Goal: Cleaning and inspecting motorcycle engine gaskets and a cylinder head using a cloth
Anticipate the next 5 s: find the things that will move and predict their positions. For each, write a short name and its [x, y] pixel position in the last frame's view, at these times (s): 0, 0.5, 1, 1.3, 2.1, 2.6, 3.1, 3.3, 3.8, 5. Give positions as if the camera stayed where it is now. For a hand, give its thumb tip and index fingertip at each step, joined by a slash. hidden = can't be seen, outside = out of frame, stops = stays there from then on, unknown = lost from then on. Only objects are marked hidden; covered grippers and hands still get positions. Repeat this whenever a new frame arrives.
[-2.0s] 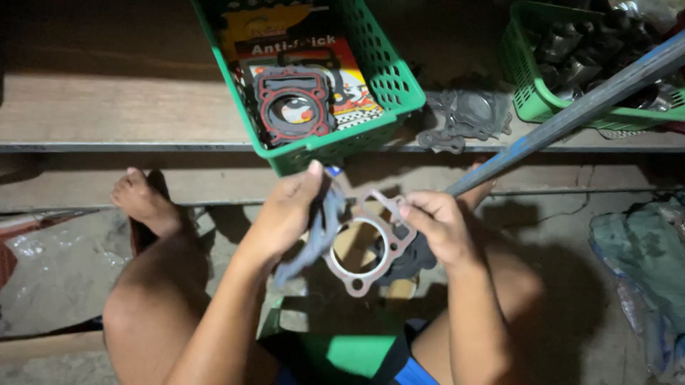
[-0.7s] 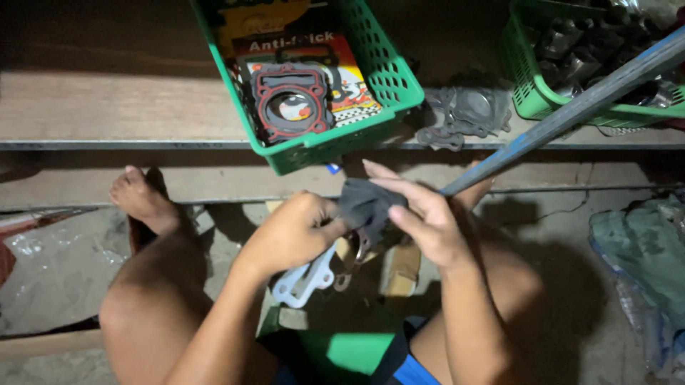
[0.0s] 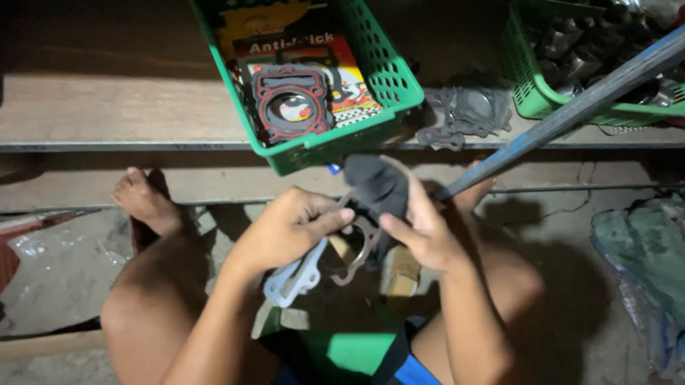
brown metal head gasket: [349, 237] [353, 238] [348, 242] [346, 239] [354, 236] [359, 228] [357, 230] [358, 230] stops
dark gray cloth: [378, 192] [379, 184] [375, 184] [362, 182] [374, 204] [384, 192] [372, 203] [378, 203] [372, 200] [373, 207]
stack of blue-gray gaskets: [296, 273] [299, 275] [293, 275] [291, 273] [307, 272] [314, 271] [315, 268] [315, 269] [313, 270] [302, 268]
left hand: [343, 222]/[329, 246] [346, 226]/[331, 245] [339, 225]/[330, 244] [339, 224]/[326, 245] [349, 218]/[335, 240] [354, 216]/[340, 238] [356, 213]/[339, 239] [353, 214]/[336, 236] [353, 209]/[339, 236] [349, 206]/[331, 237]
right hand: [375, 216]/[389, 156] [406, 187]/[399, 164] [409, 196]/[393, 171] [375, 228]/[376, 189] [375, 195]/[376, 200] [404, 170]/[393, 170] [389, 184]/[381, 191] [401, 181]/[391, 187] [391, 185]/[385, 185] [392, 183]/[384, 184]

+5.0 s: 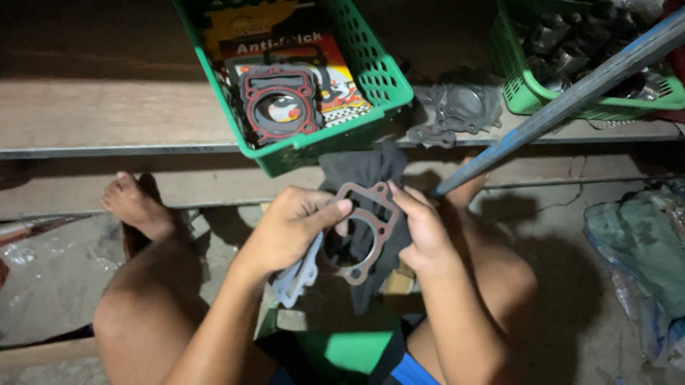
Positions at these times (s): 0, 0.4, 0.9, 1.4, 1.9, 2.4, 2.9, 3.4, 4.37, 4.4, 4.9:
brown metal head gasket: [359, 229] [354, 220] [362, 215] [366, 221] [354, 219] [359, 218] [355, 212] [364, 242] [365, 227] [366, 226] [362, 213]
dark gray cloth: [369, 209] [398, 187] [395, 196] [408, 191] [393, 184] [395, 197] [402, 197] [373, 199] [387, 216] [388, 215] [382, 223]
stack of blue-gray gaskets: [299, 272] [296, 269] [319, 271] [314, 273] [297, 270] [310, 272] [303, 271] [302, 278] [305, 274] [305, 273] [302, 268]
left hand: [345, 208]/[328, 239] [340, 201]/[330, 232] [351, 204]/[332, 237] [349, 211]/[334, 240] [338, 201]/[323, 234] [348, 208]/[323, 239] [342, 201]/[325, 234] [345, 218]/[319, 243] [338, 208]/[324, 235] [338, 208]/[323, 236] [328, 193]/[311, 230]
right hand: [388, 184]/[380, 186] [411, 174]/[405, 166] [410, 178]/[405, 173] [431, 178]/[426, 171] [394, 194]/[396, 181] [389, 186]/[399, 176] [406, 176]/[408, 160] [375, 200]/[376, 194] [382, 192]/[383, 197] [384, 190]/[384, 197] [386, 197]/[386, 195]

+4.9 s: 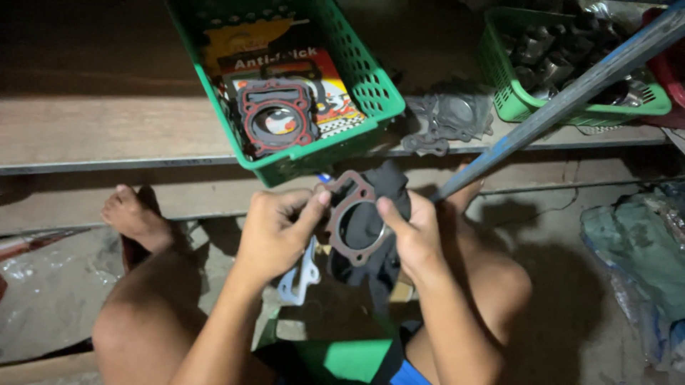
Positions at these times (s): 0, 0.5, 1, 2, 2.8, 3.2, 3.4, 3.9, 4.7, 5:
brown metal head gasket: [356, 217] [347, 203] [358, 248] [358, 223] [358, 226] [358, 226] [358, 225] [355, 228] [368, 223] [356, 260]
dark gray cloth: [377, 227] [381, 220] [371, 210] [383, 200] [389, 196] [391, 194] [391, 194] [387, 192] [381, 207] [364, 220]
stack of blue-gray gaskets: [299, 273] [296, 265] [291, 288] [298, 278] [298, 281] [296, 280] [296, 280] [293, 281] [304, 293] [302, 292]
left hand: [323, 199]/[307, 236] [308, 190]/[300, 224] [338, 239]/[322, 249] [336, 214]/[328, 238] [335, 218]/[325, 240] [333, 218]/[321, 242] [334, 218]/[321, 241] [332, 219]/[318, 244] [346, 233]/[338, 251] [344, 231]/[335, 255]
right hand: [380, 201]/[380, 199] [381, 196]/[384, 193] [376, 219]/[379, 219] [402, 173]/[397, 179] [377, 198]/[389, 188] [380, 202]/[392, 187] [382, 202]/[393, 186] [419, 181]/[415, 169] [399, 180]/[393, 188] [356, 215]/[363, 230]

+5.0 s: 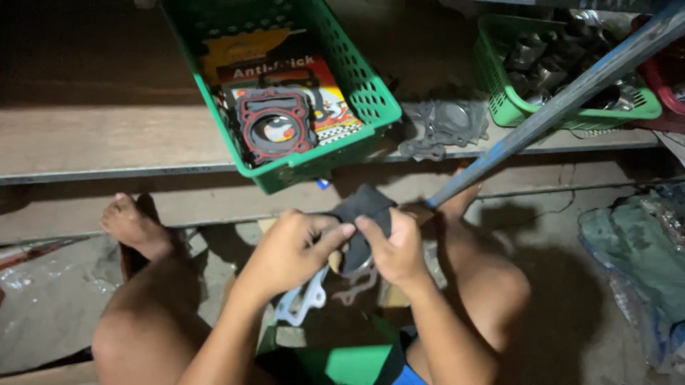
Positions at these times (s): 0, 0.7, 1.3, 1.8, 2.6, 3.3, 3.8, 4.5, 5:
brown metal head gasket: [356, 262] [340, 229] [352, 232] [353, 234] [357, 262] [347, 238] [344, 253] [349, 241] [347, 271]
dark gray cloth: [364, 222] [387, 212] [398, 198] [379, 202] [369, 229] [378, 214] [371, 220] [386, 216] [369, 221]
stack of blue-gray gaskets: [303, 294] [288, 278] [297, 278] [302, 277] [278, 294] [276, 291] [277, 287] [278, 289] [288, 295]
left hand: [345, 233]/[335, 257] [317, 208]/[308, 236] [332, 213]/[323, 237] [335, 210]/[328, 235] [324, 232]/[319, 247] [324, 230]/[314, 255] [328, 228]/[324, 229] [325, 224]/[318, 244] [336, 242]/[326, 252]
right hand: [357, 218]/[363, 233] [412, 182]/[407, 181] [428, 187]/[447, 161] [419, 187]/[403, 197] [365, 231]/[364, 228] [386, 205]/[382, 202] [369, 229]/[367, 225] [382, 218]/[382, 196] [368, 234]/[365, 219]

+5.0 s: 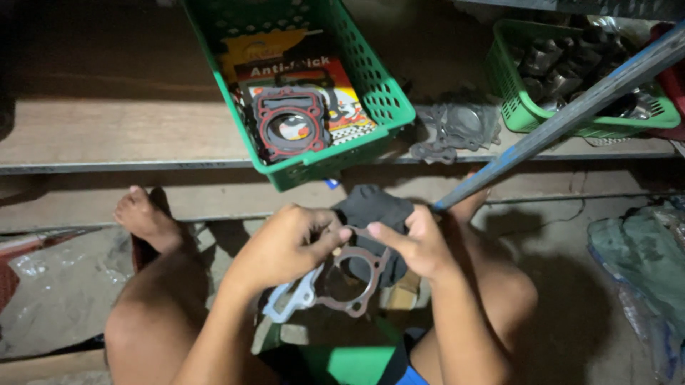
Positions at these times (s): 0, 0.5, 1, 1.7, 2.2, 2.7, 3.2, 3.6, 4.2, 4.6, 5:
brown metal head gasket: [352, 269] [348, 232] [353, 236] [353, 224] [356, 249] [357, 221] [356, 230] [354, 223] [333, 195] [334, 204] [344, 203]
dark gray cloth: [375, 219] [369, 243] [371, 247] [350, 277] [360, 281] [370, 255] [371, 253] [377, 222] [379, 204] [373, 220] [360, 227]
stack of blue-gray gaskets: [293, 292] [294, 277] [295, 276] [305, 271] [276, 286] [285, 282] [294, 279] [296, 283] [302, 276] [302, 277] [315, 279]
left hand: [342, 240]/[332, 250] [326, 206]/[320, 218] [326, 210]/[322, 213] [325, 195]/[316, 205] [324, 231]/[335, 188] [330, 228]/[321, 198] [335, 230]/[328, 218] [339, 230]/[340, 208] [318, 206]/[306, 212] [315, 204]/[306, 212] [335, 215]/[323, 213]
right hand: [374, 232]/[371, 218] [375, 204]/[373, 193] [390, 210]/[381, 198] [381, 227]/[365, 220] [386, 250]/[372, 233] [385, 239]/[376, 215] [377, 232]/[369, 215] [367, 239]/[360, 201] [386, 197]/[391, 182] [392, 201]/[390, 185] [357, 201]/[356, 197]

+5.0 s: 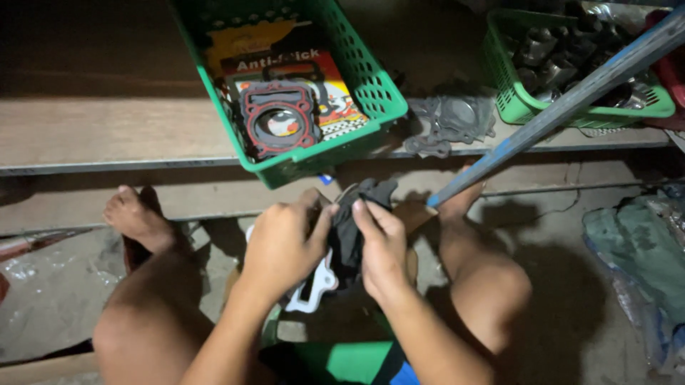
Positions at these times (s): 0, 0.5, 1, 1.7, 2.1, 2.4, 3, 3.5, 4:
brown metal head gasket: [338, 203] [346, 206] [339, 210] [366, 208] [341, 212] [345, 209] [336, 196] [334, 197] [320, 185]
dark gray cloth: [355, 227] [355, 230] [348, 239] [371, 237] [359, 246] [361, 254] [336, 285] [346, 270] [347, 276]
stack of blue-gray gaskets: [309, 280] [302, 286] [297, 291] [305, 286] [292, 284] [282, 293] [300, 287] [306, 282] [285, 276]
left hand: [330, 215]/[317, 214] [336, 223]/[320, 231] [340, 233]/[321, 250] [348, 232]/[339, 230] [329, 225]/[311, 239] [331, 231]/[330, 216] [341, 221]/[320, 242] [327, 216]/[315, 218] [289, 193]/[293, 190]
right hand: [352, 201]/[351, 197] [343, 217]/[346, 208] [354, 222]/[346, 209] [389, 195]/[384, 201] [335, 238]/[348, 236] [344, 233]/[351, 226] [324, 252]/[326, 250] [337, 232]/[342, 249] [363, 216]/[357, 221]

